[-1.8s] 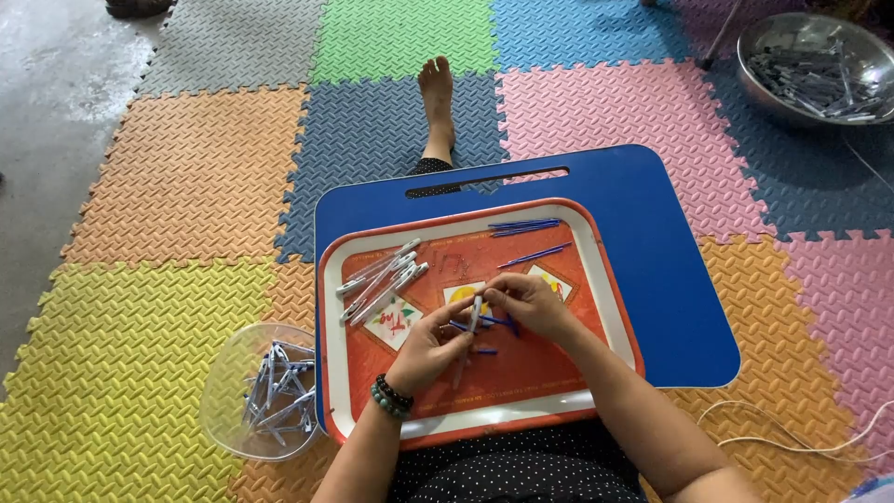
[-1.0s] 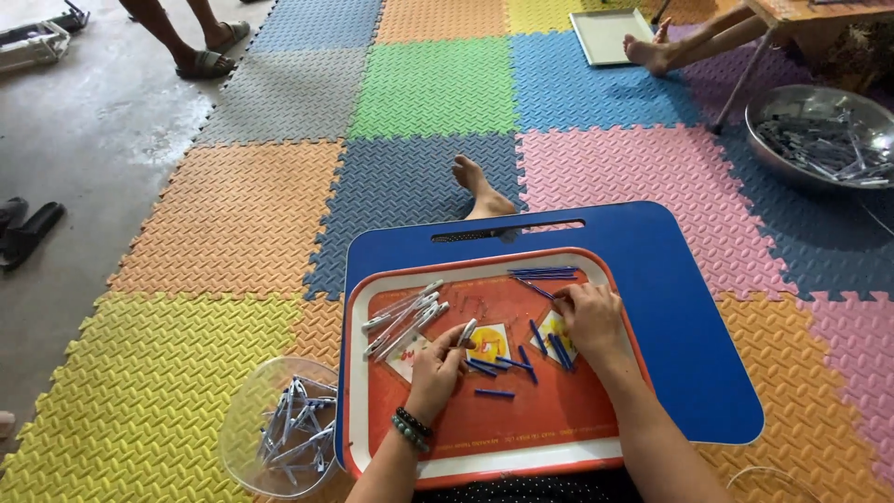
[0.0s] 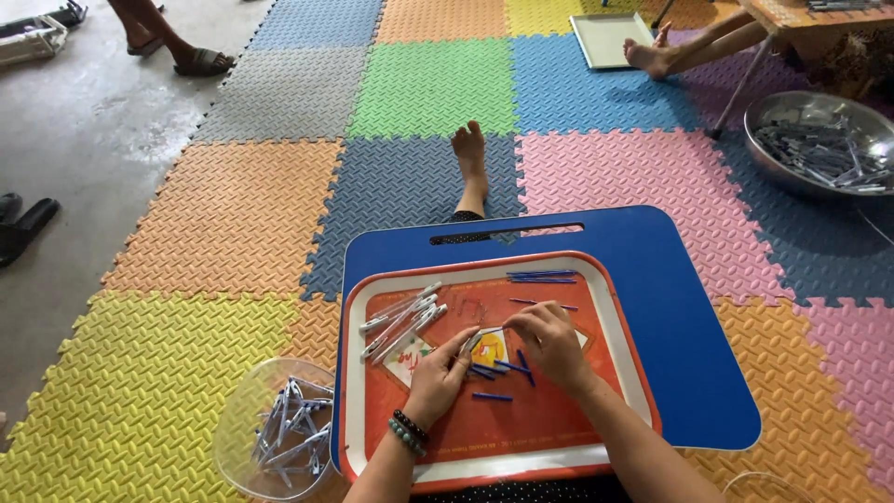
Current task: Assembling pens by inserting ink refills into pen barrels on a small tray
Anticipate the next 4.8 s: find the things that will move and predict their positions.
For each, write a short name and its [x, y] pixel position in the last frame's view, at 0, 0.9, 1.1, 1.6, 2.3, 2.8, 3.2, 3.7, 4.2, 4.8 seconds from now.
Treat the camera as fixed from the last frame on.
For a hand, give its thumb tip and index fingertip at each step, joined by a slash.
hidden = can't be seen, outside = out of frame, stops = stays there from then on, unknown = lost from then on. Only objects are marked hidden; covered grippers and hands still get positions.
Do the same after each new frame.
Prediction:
clear pen barrel with white clip: [468, 345] [470, 349] [472, 350] [472, 350] [477, 352] [470, 343] [454, 329] [462, 340] [453, 308] [464, 321]
short blue pen tube: hidden hidden hidden hidden hidden hidden hidden [498, 324] [485, 289] [493, 307]
left hand: [468, 355]/[476, 328] [470, 359]/[479, 331] [470, 360]/[480, 332] [472, 358]/[481, 332] [474, 364]/[488, 338] [470, 353]/[475, 333] [452, 336]/[455, 322] [464, 352]/[468, 322] [452, 317]/[455, 293] [459, 331]/[465, 313]
right hand: [510, 328]/[509, 320] [517, 321]/[515, 316] [512, 326]/[508, 323] [510, 327]/[507, 323] [508, 333]/[506, 330] [485, 350]/[482, 317] [490, 367]/[494, 359] [493, 334]/[488, 316] [496, 299]/[493, 286] [507, 300]/[501, 296]

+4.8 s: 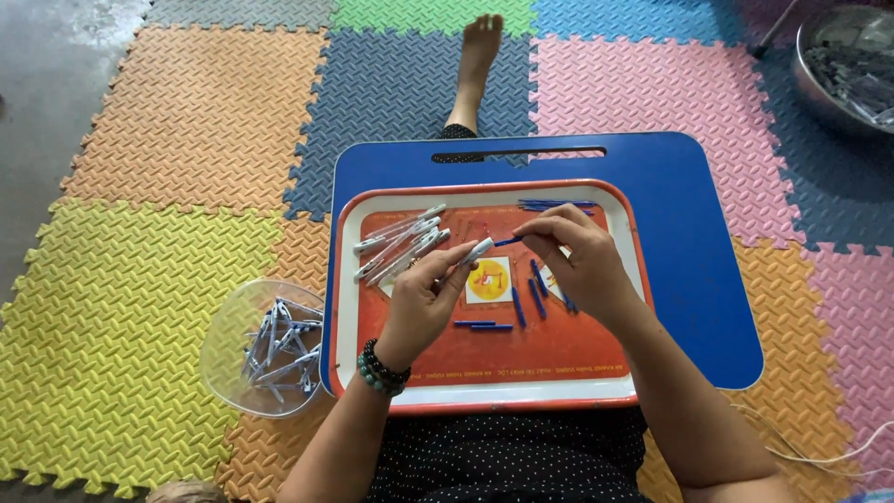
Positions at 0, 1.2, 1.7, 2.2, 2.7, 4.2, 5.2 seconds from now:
clear pen barrel with white clip: [474, 254] [477, 281] [440, 281] hidden hidden hidden hidden
clear pen barrel with white clip: hidden hidden hidden [408, 256] [428, 252] [468, 268] [470, 267]
short blue pen tube: [508, 240] [494, 271] hidden hidden hidden hidden hidden
left hand: [468, 265]/[475, 246] [463, 295]/[468, 286] [427, 301]/[432, 291] [353, 279]/[355, 274] [418, 271]/[423, 258] [461, 277]/[468, 269] [461, 277]/[471, 268]
right hand: [526, 234]/[519, 228] [505, 263]/[499, 263] [497, 255]/[491, 249] [517, 266]/[523, 261] [517, 263]/[520, 248] [558, 242]/[560, 242] [522, 262]/[523, 260]

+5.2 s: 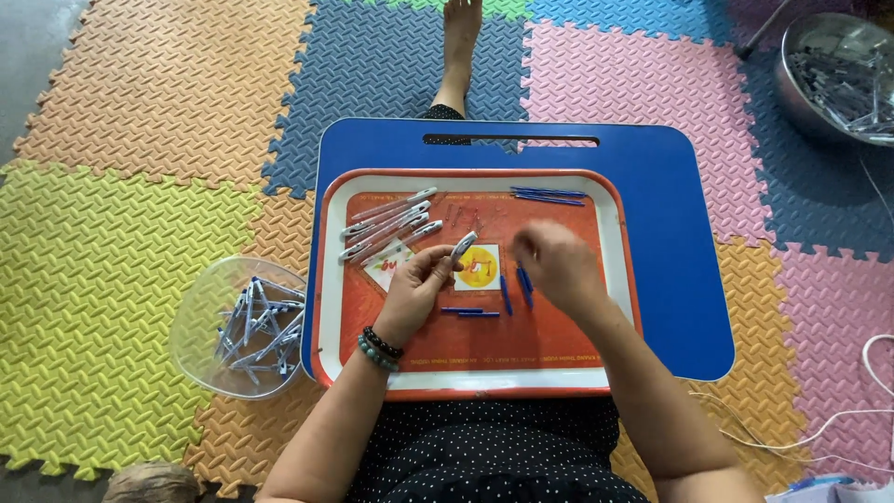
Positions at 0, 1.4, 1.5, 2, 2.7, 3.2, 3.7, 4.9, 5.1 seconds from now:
clear pen barrel with white clip: [460, 249] [474, 263] [474, 262] [475, 265] [456, 252] hidden hidden hidden hidden
clear pen barrel with white clip: [404, 243] [404, 243] [404, 243] [404, 243] [404, 243] [404, 243] [416, 242] [480, 247] [474, 246]
short blue pen tube: [506, 295] [503, 245] [502, 247] [491, 254] hidden hidden hidden hidden hidden
left hand: [450, 258]/[460, 250] [466, 271]/[469, 259] [465, 270]/[468, 259] [468, 274]/[470, 264] [447, 271]/[450, 262] [261, 273]/[246, 259] [399, 259]/[398, 246] [458, 266]/[460, 257] [460, 264]/[464, 249]
right hand: [512, 245]/[513, 244] [517, 236]/[516, 232] [513, 238]/[510, 236] [501, 243]/[496, 245] [503, 227]/[496, 223] [476, 228]/[476, 232] [491, 245]/[489, 239] [506, 225]/[511, 221] [517, 213]/[508, 206]

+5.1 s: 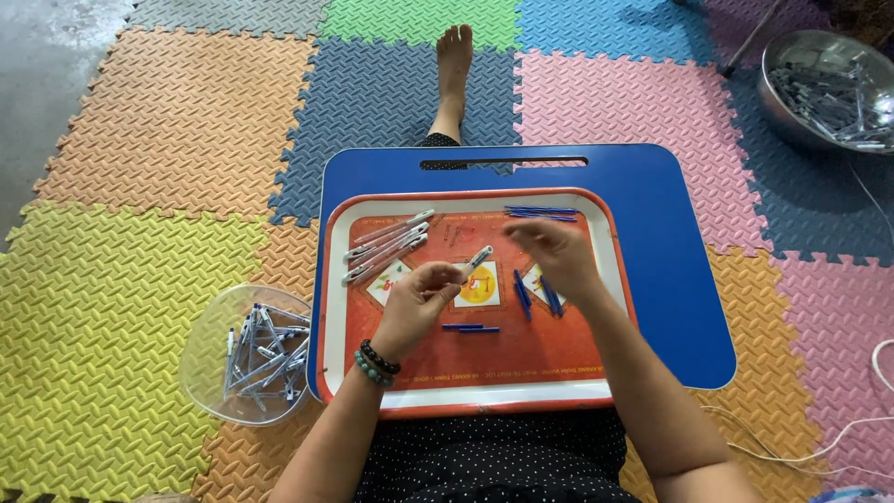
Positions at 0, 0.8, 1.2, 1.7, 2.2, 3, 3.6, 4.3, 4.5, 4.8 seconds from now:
clear pen barrel with white clip: [471, 265] [445, 255] [448, 256] [458, 264] [439, 249] [458, 265] [464, 268] stops
thin blue ink refill: [542, 218] [535, 225] [512, 237] [498, 241] hidden hidden hidden hidden hidden hidden
short blue pen tube: [462, 326] [462, 326] [462, 326] [462, 326] [462, 326] [494, 249] [489, 258] [493, 254] [490, 262] [485, 267]
left hand: [460, 284]/[463, 269] [437, 271]/[441, 259] [437, 272]/[443, 259] [444, 277]/[451, 267] [430, 267]/[437, 254] [445, 279]/[451, 268] [448, 281]/[455, 270] stops
right hand: [512, 233]/[503, 226] [549, 229]/[552, 222] [530, 238]/[528, 231] [525, 223]/[516, 222] [475, 309]/[477, 305] [498, 254]/[493, 238] [492, 251]/[502, 246] [508, 248]/[505, 247] [498, 256]/[497, 256] [491, 266]/[493, 261]

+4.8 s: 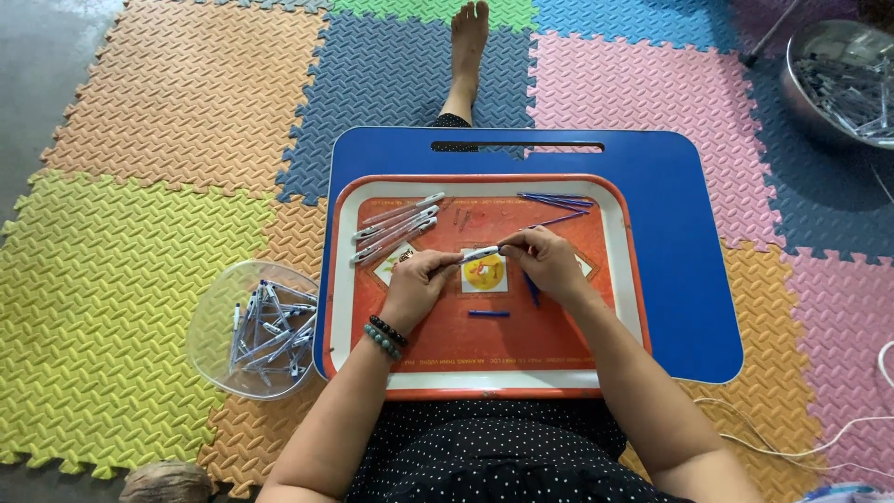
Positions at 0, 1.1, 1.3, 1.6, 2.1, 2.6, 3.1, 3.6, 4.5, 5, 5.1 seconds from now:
clear pen barrel with white clip: [474, 256] [359, 217] [268, 259] hidden hidden hidden hidden hidden hidden hidden hidden
clear pen barrel with white clip: hidden hidden hidden [395, 240] [406, 239] [472, 234] [492, 253] [485, 249] [474, 245] [484, 259] [477, 252]
thin blue ink refill: [556, 221] [556, 221] [556, 221] [556, 221] [556, 221] [556, 221] [556, 221] [556, 221] [522, 228] [521, 235] hidden
left hand: [455, 265]/[463, 257] [347, 241]/[352, 229] [263, 280]/[261, 271] [346, 248]/[346, 235] [390, 263]/[389, 246] [456, 266]/[460, 248] [466, 278]/[474, 260] [462, 276]/[469, 259] [459, 263]/[465, 252] [469, 272]/[473, 261] [462, 269]/[469, 250]
right hand: [501, 249]/[503, 244] [491, 242]/[493, 234] [480, 249]/[482, 242] [492, 248]/[493, 241] [499, 250]/[497, 243] [520, 228]/[523, 221] [520, 228]/[526, 225] [516, 229]/[510, 228] [552, 225]/[546, 224] [536, 220]/[529, 221] [519, 231]/[509, 216]

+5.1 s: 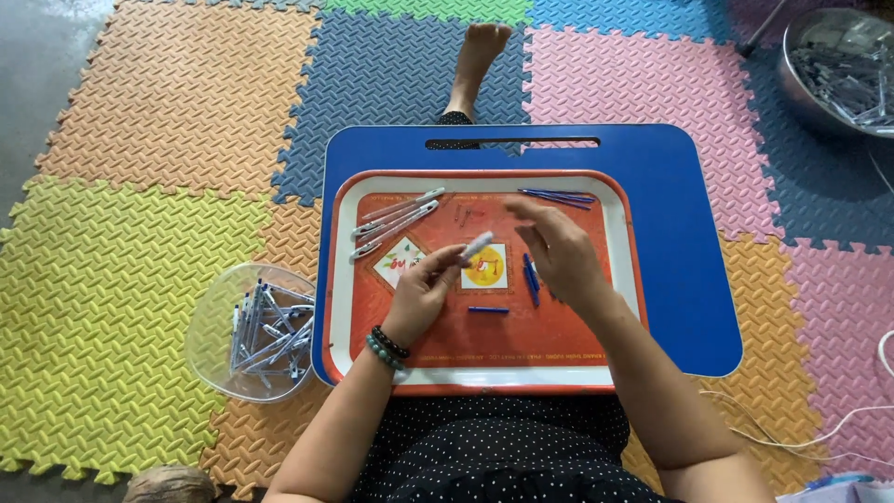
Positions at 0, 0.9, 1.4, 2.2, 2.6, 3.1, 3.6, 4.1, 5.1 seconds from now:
clear pen barrel with white clip: [471, 250] [476, 258] [479, 262] [480, 265] [481, 265] [303, 235] hidden hidden hidden
clear pen barrel with white clip: [394, 231] [394, 231] [394, 231] [394, 231] [394, 231] [394, 231] [399, 226] [372, 236] [474, 281]
short blue pen tube: [487, 309] [508, 245] [510, 245] [499, 258] [499, 256] hidden hidden hidden hidden
left hand: [457, 267]/[463, 248] [462, 267]/[466, 258] [462, 272]/[468, 262] [465, 275]/[472, 265] [468, 275]/[474, 265] [295, 256]/[299, 247] [370, 265]/[365, 253] [387, 240]/[378, 227] [483, 293]/[486, 269]
right hand: [512, 228]/[502, 213] [522, 246]/[519, 241] [523, 236]/[524, 234] [505, 248]/[506, 247] [506, 247]/[506, 252] [498, 217]/[500, 213] [493, 224]/[500, 217] [510, 231]/[510, 225] [495, 276]/[489, 263]

